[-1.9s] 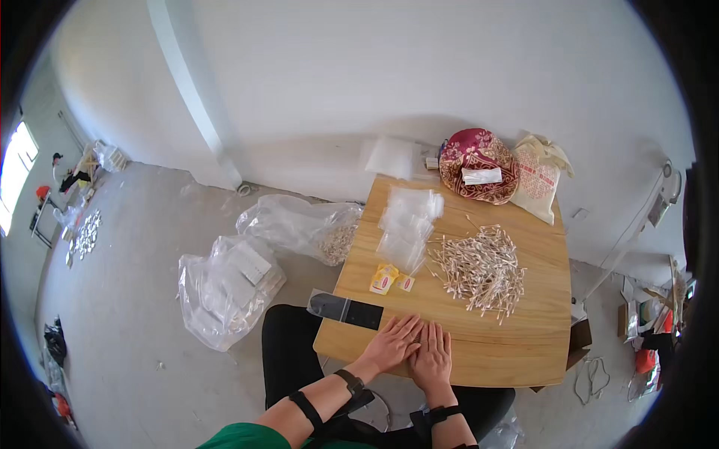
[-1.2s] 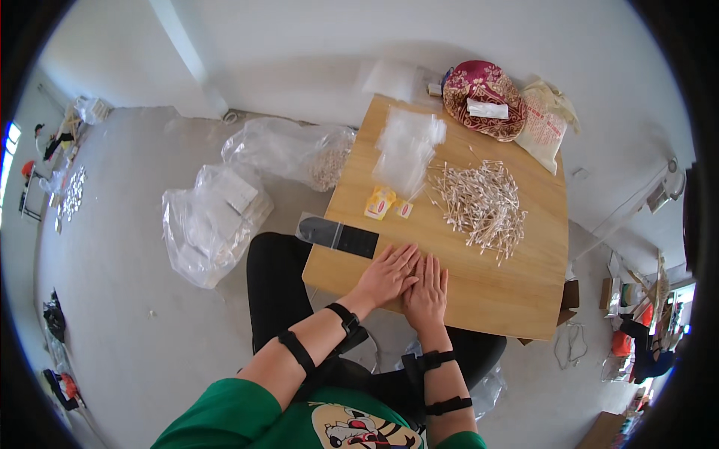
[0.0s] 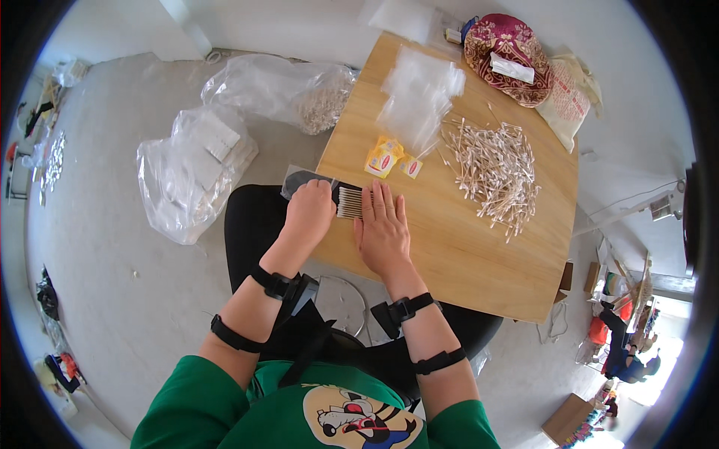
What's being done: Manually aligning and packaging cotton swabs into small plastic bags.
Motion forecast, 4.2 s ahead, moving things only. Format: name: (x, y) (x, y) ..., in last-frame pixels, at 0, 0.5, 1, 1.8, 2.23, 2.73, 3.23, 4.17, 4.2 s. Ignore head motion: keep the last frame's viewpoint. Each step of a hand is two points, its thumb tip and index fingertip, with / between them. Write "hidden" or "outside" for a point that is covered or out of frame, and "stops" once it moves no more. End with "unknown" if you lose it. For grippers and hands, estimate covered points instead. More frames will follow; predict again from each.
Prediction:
row of cotton swabs: (352, 202) (339, 192) (330, 192) (325, 191) stops
yellow paper label: (382, 162) (382, 162) (382, 162) (382, 162) (382, 162) (387, 163) (350, 193) (330, 194) (329, 194)
left hand: (327, 198)/(322, 194) (325, 193)/(318, 193) (310, 162)/(315, 161) unknown
right hand: (358, 218)/(369, 187) (342, 207)/(354, 177) (336, 211)/(357, 179) (327, 211)/(362, 178) (352, 197)/(377, 170) (393, 166)/(407, 159) (363, 192)/(366, 191) (347, 190)/(348, 188) (346, 189)/(347, 188)

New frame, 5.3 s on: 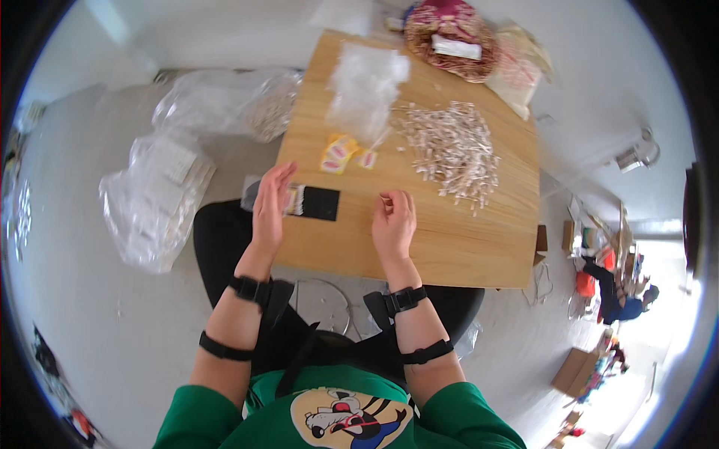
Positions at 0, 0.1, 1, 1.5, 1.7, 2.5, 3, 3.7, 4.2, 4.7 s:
row of cotton swabs: hidden hidden (389, 212) (383, 219) (381, 223) (383, 221) (379, 223) stops
left hand: (267, 177)/(290, 163) (297, 188)/(316, 176) (370, 221)/(369, 201) (368, 218)/(372, 212) (368, 218)/(369, 213) (369, 215)/(368, 205) (367, 219)/(364, 213) stops
right hand: (375, 199)/(381, 197) (417, 204)/(424, 197) (414, 222)/(422, 208) (412, 215)/(412, 211) (406, 215)/(406, 211) (407, 213)/(411, 210) (403, 221)/(403, 221) (436, 209)/(443, 198) (401, 217)/(401, 215) (394, 228)/(398, 225)

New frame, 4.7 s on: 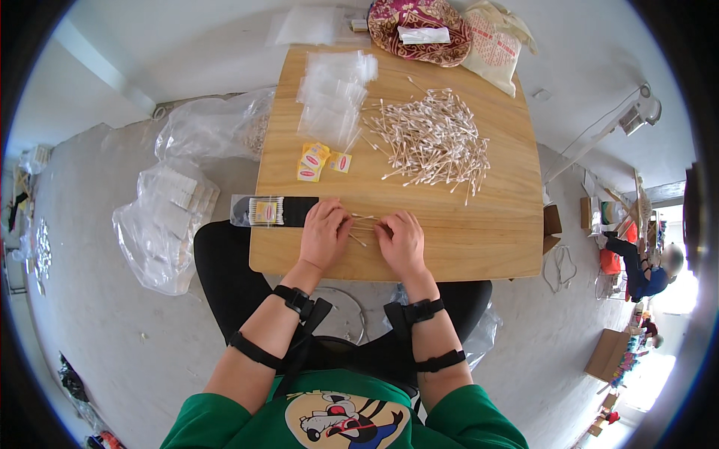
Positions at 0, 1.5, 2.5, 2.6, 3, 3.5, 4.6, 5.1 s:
single cotton swab: hidden hidden (382, 193) (381, 192) (452, 196) hidden hidden hidden
left hand: (350, 222)/(346, 218) (363, 236)/(350, 202) (356, 231)/(346, 200) (355, 231)/(345, 200) (358, 230)/(349, 200) (347, 229)/(339, 199) (351, 227)/(349, 224) (347, 224)/(345, 215)
right hand: (379, 228)/(382, 225) (389, 188)/(393, 182) (397, 205)/(400, 204) (394, 202)/(398, 202) (451, 217)/(454, 216) (573, 248)/(576, 252) (398, 199)/(400, 193) (402, 214)/(406, 208)

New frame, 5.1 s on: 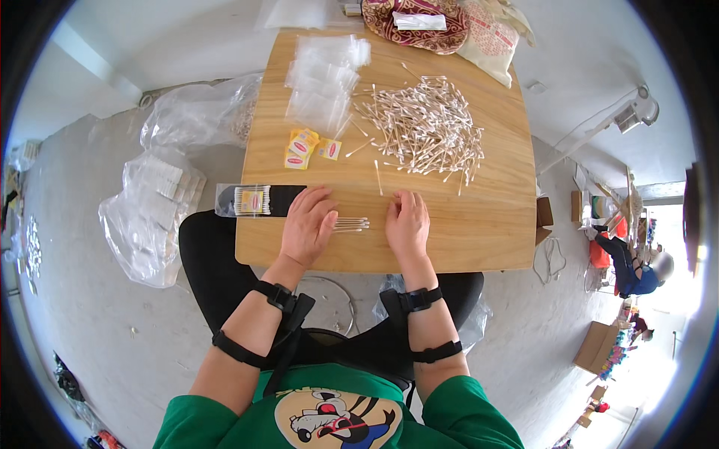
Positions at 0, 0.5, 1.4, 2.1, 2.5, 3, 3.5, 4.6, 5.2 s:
left hand: (336, 214)/(334, 204) (340, 213)/(335, 200) (338, 214)/(336, 206) (338, 213)/(334, 204) (341, 213)/(335, 196) (339, 214)/(338, 208) (341, 214)/(336, 202) (307, 196)/(311, 172) (322, 196)/(324, 174)
right hand: (393, 204)/(397, 197) (373, 198)/(375, 194) (359, 166)/(362, 161) (392, 162)/(394, 159) (379, 191)/(380, 183) (403, 198)/(405, 195) (392, 177)/(395, 173) (379, 198)/(372, 185) (379, 199)/(366, 185)

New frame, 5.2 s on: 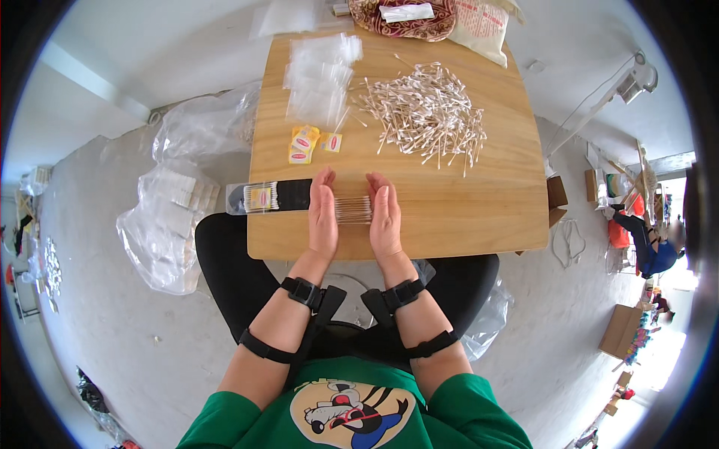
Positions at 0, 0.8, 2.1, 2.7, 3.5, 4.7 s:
left hand: (327, 188)/(329, 168) (361, 225)/(359, 192) (352, 210)/(342, 181) (356, 216)/(351, 188) unknown
right hand: (383, 187)/(371, 175) (413, 188)/(408, 184) (368, 190)/(363, 189) (383, 227)/(380, 208) (386, 229)/(379, 221) (380, 224)/(374, 211)

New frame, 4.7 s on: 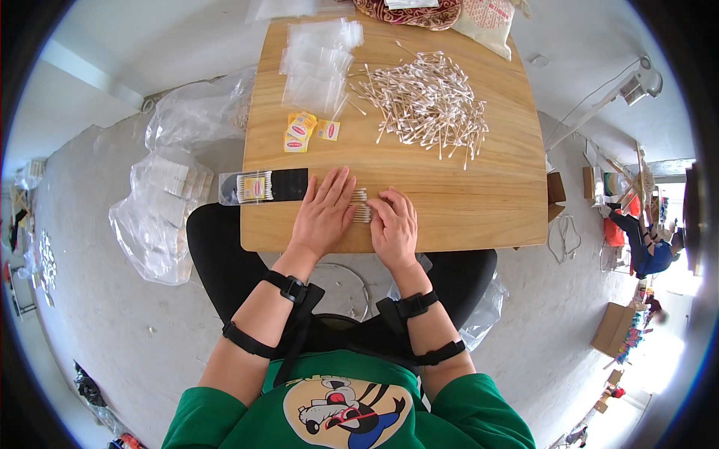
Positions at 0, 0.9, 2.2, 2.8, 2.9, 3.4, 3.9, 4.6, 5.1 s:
row of cotton swabs: (358, 207) (354, 203) (359, 203) (344, 197) (336, 197) (298, 187) (288, 187) (279, 187) (270, 188)
left hand: (353, 208)/(351, 177) (350, 205)/(346, 175) (354, 208)/(352, 180) (258, 177)/(246, 158) (245, 170)/(234, 154) (249, 171)/(245, 152) (250, 172)/(245, 151) (222, 169)/(232, 148) (203, 173)/(229, 152)
right hand: (377, 215)/(371, 202) (361, 219)/(364, 187) (355, 213)/(360, 181) (351, 213)/(360, 180) (343, 212)/(352, 179) (305, 201)/(312, 167) (289, 201)/(297, 167) (291, 174)/(298, 147) (280, 172)/(286, 149)

